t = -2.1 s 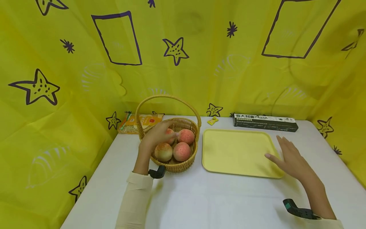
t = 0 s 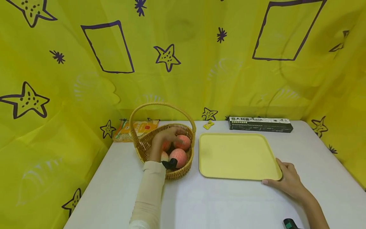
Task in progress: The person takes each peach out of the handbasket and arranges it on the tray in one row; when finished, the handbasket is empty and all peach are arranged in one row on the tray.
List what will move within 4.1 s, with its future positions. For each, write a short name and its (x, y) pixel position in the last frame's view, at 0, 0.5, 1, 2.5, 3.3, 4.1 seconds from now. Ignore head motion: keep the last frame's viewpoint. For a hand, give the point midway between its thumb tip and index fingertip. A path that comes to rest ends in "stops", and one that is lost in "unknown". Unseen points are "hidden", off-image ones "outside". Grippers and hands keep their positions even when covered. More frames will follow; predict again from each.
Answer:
pink and cream peach: (182, 142) (183, 142) (183, 142) (180, 137) (179, 140) (194, 148)
left hand: (188, 138) (189, 142) (188, 143) (184, 137) (184, 139) (201, 150)

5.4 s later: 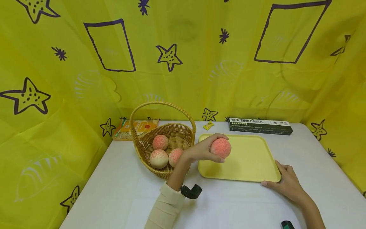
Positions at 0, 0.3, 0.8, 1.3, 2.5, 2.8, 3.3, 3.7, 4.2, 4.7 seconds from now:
pink and cream peach: (221, 148) (224, 149) (228, 147) (237, 148) (253, 149) (258, 148) (262, 150) (263, 150) stops
left hand: (229, 150) (230, 150) (235, 148) (242, 149) (258, 149) (263, 149) (267, 150) (266, 150) (267, 150) (269, 151)

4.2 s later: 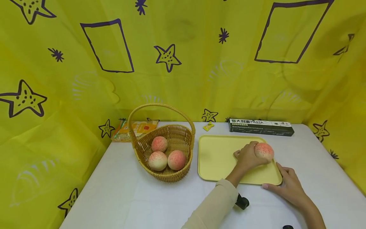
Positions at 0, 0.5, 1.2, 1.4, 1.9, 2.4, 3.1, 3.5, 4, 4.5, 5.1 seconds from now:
left hand: (268, 152) (270, 153) (270, 153) (270, 154) (268, 154) (265, 156) (264, 168) (255, 169) (225, 152) (202, 143) (180, 130)

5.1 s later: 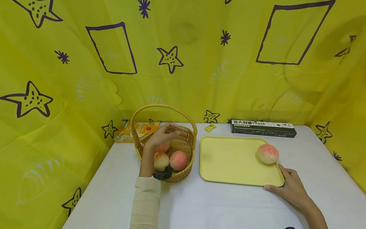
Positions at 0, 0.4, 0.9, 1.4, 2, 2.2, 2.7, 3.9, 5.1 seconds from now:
pink and cream peach: (162, 145) (162, 145) (162, 145) (162, 144) (162, 144) (162, 144) (160, 143) (161, 137) (173, 140)
left hand: (182, 130) (174, 131) (168, 137) (167, 140) (165, 141) (165, 141) (164, 138) (165, 132) (179, 140)

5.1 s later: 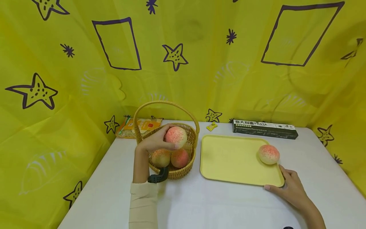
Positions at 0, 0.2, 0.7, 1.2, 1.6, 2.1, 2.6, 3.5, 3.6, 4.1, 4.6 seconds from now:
pink and cream peach: (176, 137) (178, 139) (185, 143) (194, 145) (204, 148) (218, 152) (228, 155) (237, 159) (238, 158) (245, 154) (248, 152)
left hand: (181, 137) (184, 138) (193, 143) (201, 147) (211, 150) (225, 154) (234, 158) (243, 161) (244, 160) (249, 156) (254, 154)

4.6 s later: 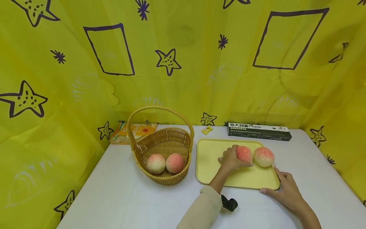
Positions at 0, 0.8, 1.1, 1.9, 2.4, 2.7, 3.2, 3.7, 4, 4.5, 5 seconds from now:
left hand: (249, 156) (248, 155) (248, 155) (248, 155) (247, 154) (246, 153) (243, 152) (247, 160) (243, 158) (218, 161) (193, 153)

